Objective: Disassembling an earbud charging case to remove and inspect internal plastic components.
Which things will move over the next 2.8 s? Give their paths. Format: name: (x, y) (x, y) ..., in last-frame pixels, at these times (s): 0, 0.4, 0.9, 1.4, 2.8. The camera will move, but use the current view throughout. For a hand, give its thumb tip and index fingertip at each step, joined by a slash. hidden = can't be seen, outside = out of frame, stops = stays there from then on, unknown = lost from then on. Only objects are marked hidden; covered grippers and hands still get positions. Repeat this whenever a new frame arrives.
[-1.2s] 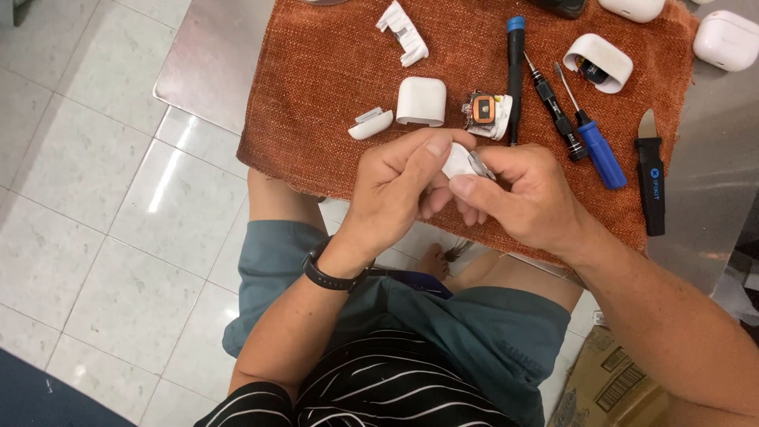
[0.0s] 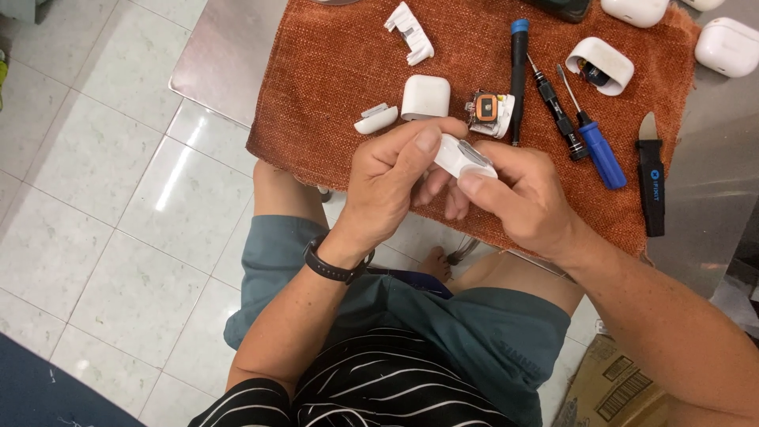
white earbud case lid with metal hinge: (464, 158) (466, 161) (472, 168) (475, 177) (483, 147)
left hand: (432, 133)/(468, 128) (429, 149)/(461, 135) (431, 157)/(462, 140) (432, 165)/(460, 150) (459, 143)/(469, 140)
right hand: (462, 179)/(450, 195) (458, 177)/(454, 199) (463, 172)/(459, 182) (468, 173)/(463, 197) (482, 149)/(480, 107)

